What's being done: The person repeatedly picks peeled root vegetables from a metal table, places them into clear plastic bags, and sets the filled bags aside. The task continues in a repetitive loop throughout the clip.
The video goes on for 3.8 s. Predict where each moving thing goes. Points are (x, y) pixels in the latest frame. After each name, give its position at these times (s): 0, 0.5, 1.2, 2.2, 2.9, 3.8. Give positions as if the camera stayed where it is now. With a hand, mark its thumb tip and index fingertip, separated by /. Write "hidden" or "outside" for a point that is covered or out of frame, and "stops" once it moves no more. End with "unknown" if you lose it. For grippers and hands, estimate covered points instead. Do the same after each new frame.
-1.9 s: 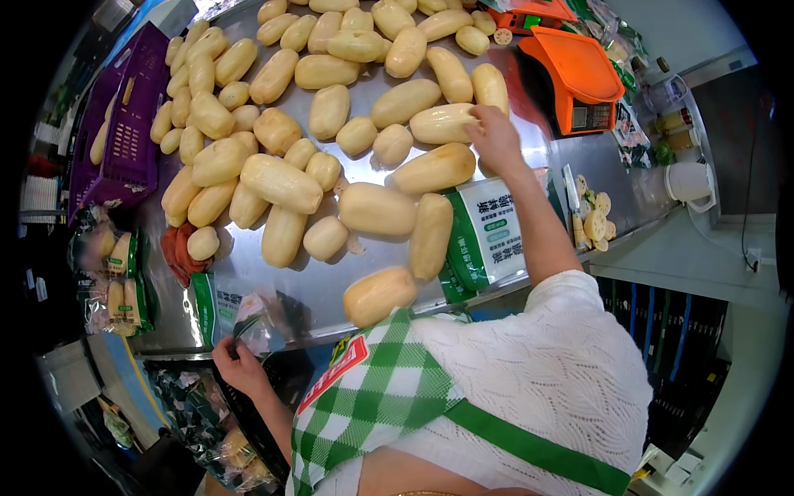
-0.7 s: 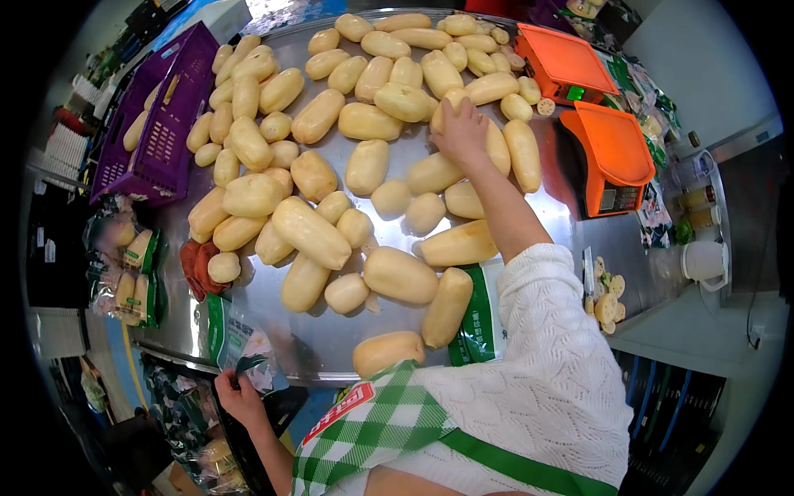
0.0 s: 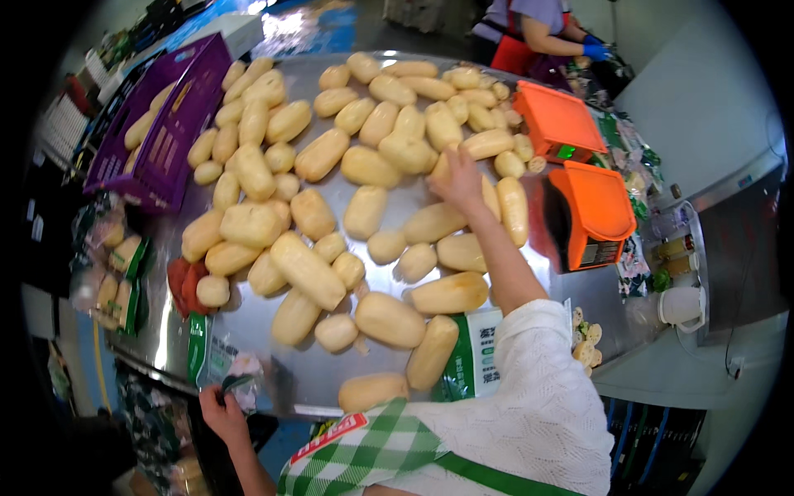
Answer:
clear plastic bag with green trim: (233, 366) (232, 362) (238, 361) (219, 374) (225, 361) (228, 360)
large pale peeled lotus root: (308, 269) (308, 269) (308, 269) (316, 282) (292, 370) (251, 345)
yellowish peeled lotus root: (408, 153) (405, 165) (410, 188) (420, 189) stops
left hand: (224, 395)/(220, 392) (226, 393)/(223, 392) (227, 391)/(223, 388) (218, 399)/(213, 395) (259, 375)/(250, 364) (279, 377)/(274, 372)
right hand: (431, 181)/(448, 146) (407, 187)/(417, 149) (415, 211)/(423, 169) (333, 273)/(299, 254) (308, 383)/(287, 345) (286, 361)/(285, 355)

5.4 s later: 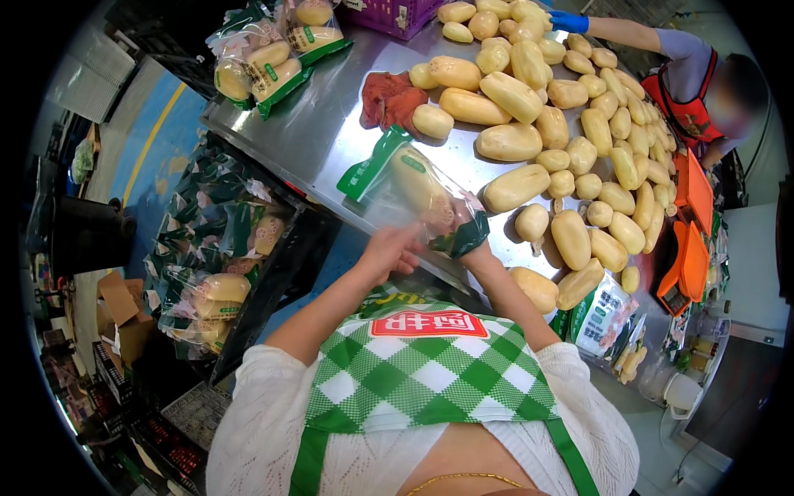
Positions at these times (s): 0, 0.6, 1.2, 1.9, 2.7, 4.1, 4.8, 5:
large pale peeled lotus root: (419, 184) (415, 178) (410, 171) stops
tan peeled lotus root: (658, 174) (658, 174) (658, 174) (658, 174) (658, 174) (658, 174) (620, 176) (605, 177)
tapered tan peeled lotus root: (643, 206) (643, 206) (643, 206) (643, 206) (649, 209) (612, 206) (616, 216) (616, 216)
left hand: (416, 225)/(418, 240) (427, 240)/(431, 247) (412, 232)/(416, 235) (404, 228)/(416, 237) (428, 265)/(431, 271) (534, 233)/(530, 223) (550, 243)/(540, 236) (550, 238)/(538, 216)
right hand: (434, 227)/(436, 206) (425, 219)/(421, 195) (430, 235)/(424, 205) (602, 240)/(605, 231) (649, 219)/(642, 215) (631, 187)/(636, 172) (651, 178)/(657, 165) (670, 186)/(678, 173)

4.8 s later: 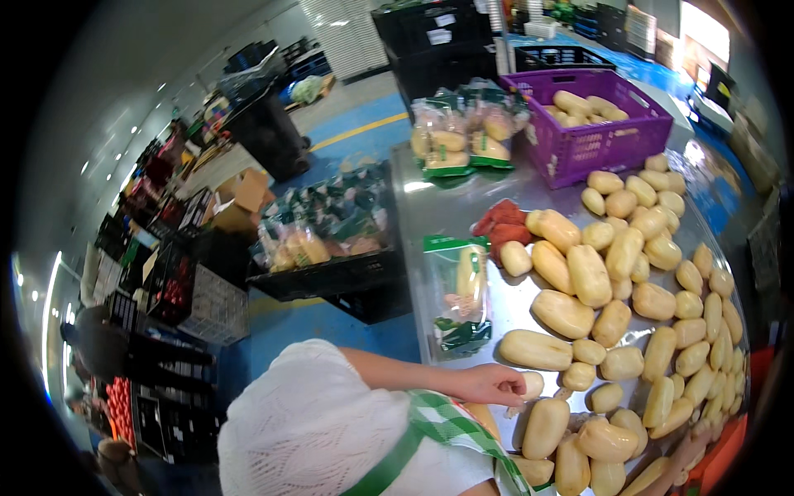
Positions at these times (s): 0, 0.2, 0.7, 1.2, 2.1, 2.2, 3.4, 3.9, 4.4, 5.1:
clear plastic bag with green trim: (457, 295) (457, 295) (457, 295) (457, 295) (452, 283) (449, 282) (447, 279) (449, 284) (428, 282) (445, 274)
large pale peeled lotus root: (470, 275) (470, 275) (470, 275) (470, 275) (470, 275) (470, 275) (459, 271) (460, 273) (438, 263) (454, 283)
tan peeled lotus root: (647, 404) (627, 394) (562, 362) (520, 372) (481, 365) (477, 356) (439, 283) (437, 281) (417, 275) (430, 282)
left hand: (518, 405)/(520, 397) (520, 400)/(530, 379) (534, 409)/(562, 349) (481, 389)/(502, 343) (456, 337)/(458, 334) (454, 336)/(455, 334) (442, 349)/(443, 345) (432, 344)/(450, 330) (416, 314)/(415, 271) (416, 273)/(431, 250)
right hand: (691, 432)/(705, 419) (695, 441)/(712, 430) (569, 379)/(588, 344) (512, 409)/(508, 381) (469, 373)/(495, 367) (467, 363)/(489, 357) (471, 323)/(483, 317) (498, 316)/(513, 314) (464, 259)/(464, 251) (488, 274)/(487, 266)

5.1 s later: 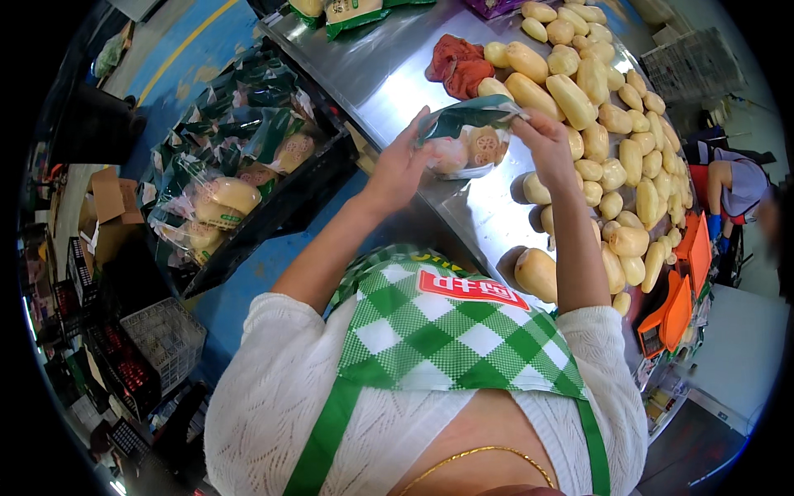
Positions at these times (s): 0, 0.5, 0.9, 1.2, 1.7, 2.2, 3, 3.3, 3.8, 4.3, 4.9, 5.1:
clear plastic bag with green trim: (465, 136) (469, 137) (485, 167) (490, 150) (280, 127) (230, 144) (283, 118) (291, 121) stops
clear plastic bag with green trim: (592, 328) (592, 328) (592, 328) (592, 328) (592, 328) (592, 328) (592, 328) (592, 328) (592, 328) (574, 320) (667, 315) (646, 225)
large pale peeled lotus root: (485, 144) (484, 156) (443, 151) (402, 148) (315, 148) (257, 131) (309, 117) stops
tan peeled lotus root: (447, 153) (455, 150) (479, 188) (486, 174) (258, 156) (228, 161) (280, 134) (286, 134) stops
left hand: (431, 148)/(428, 112) (448, 111)/(438, 107) (493, 129)/(480, 121) (470, 120)/(469, 121) (239, 106)/(265, 117) (192, 145)/(204, 138) (256, 104)/(271, 105) (222, 105)/(220, 105) (404, 105)/(411, 106) (536, 174)/(534, 173) (563, 214)/(566, 215) (589, 255)/(602, 246)
right hand: (514, 124)/(505, 115) (495, 139)/(495, 123) (510, 162)/(508, 160) (536, 155)/(536, 143) (536, 121)/(525, 127) (484, 138)/(474, 145) (466, 157)/(457, 162) (457, 179)/(450, 182) (585, 266)/(594, 262) (586, 343)/(590, 345) (653, 362)/(653, 368) (634, 279)/(643, 283)

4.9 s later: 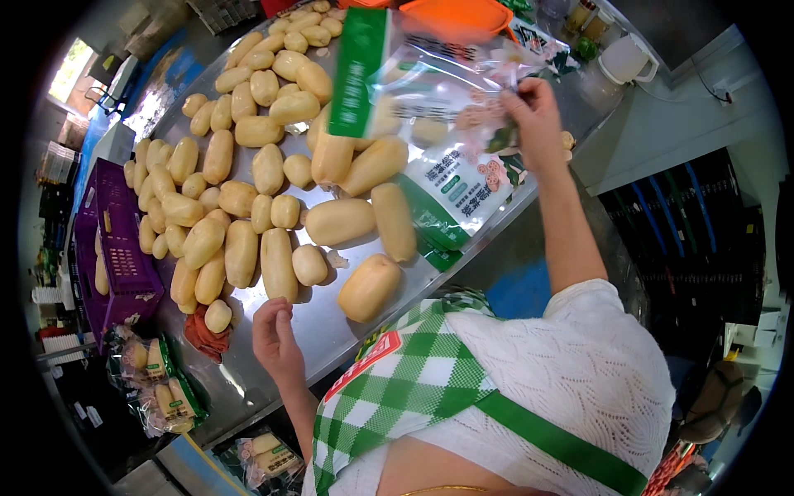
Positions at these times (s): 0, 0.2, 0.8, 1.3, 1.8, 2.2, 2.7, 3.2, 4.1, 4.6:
clear plastic bag with green trim: (422, 84) (267, 202) (249, 356) (250, 354) (254, 349) (260, 345) (263, 353) (261, 350) (265, 339) (284, 308)
left hand: (281, 312)/(283, 307) (294, 333)/(279, 324) (305, 355)/(273, 354) (276, 368)/(265, 358) (274, 370)/(265, 360) (276, 368)/(267, 358) (292, 381)/(281, 373) (294, 374)/(283, 366) (302, 340)/(293, 332) (323, 299)/(320, 290)
right hand: (506, 93)/(517, 89) (350, 187)/(360, 161) (276, 362)/(276, 369) (308, 364)/(287, 356) (308, 334)/(289, 325) (384, 97)/(381, 78) (361, 77)/(359, 57) (285, 93)/(280, 82) (494, 70)/(496, 66) (705, 305)/(703, 303)

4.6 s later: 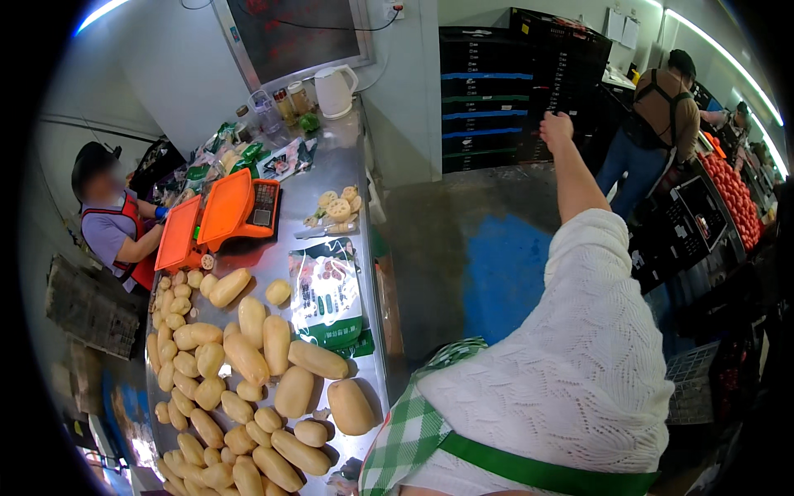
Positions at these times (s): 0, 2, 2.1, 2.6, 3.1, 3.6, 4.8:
clear plastic bag with green trim: (345, 477) outside outside outside outside outside outside
long peeled lotus root: hidden (182, 388) (182, 388) (181, 387) (314, 484) outside outside
left hand: (357, 447)/(350, 444) (398, 490)/(386, 489) (398, 490)/(386, 489) (382, 487)/(372, 487) (364, 487)/(361, 492) outside (364, 485)/(358, 489)
right hand: (543, 111)/(542, 113) (198, 392)/(194, 402) (199, 390)/(193, 401) (172, 358)/(170, 363) (300, 457)/(288, 460) (372, 465)/(333, 476) (381, 478)/(359, 482)

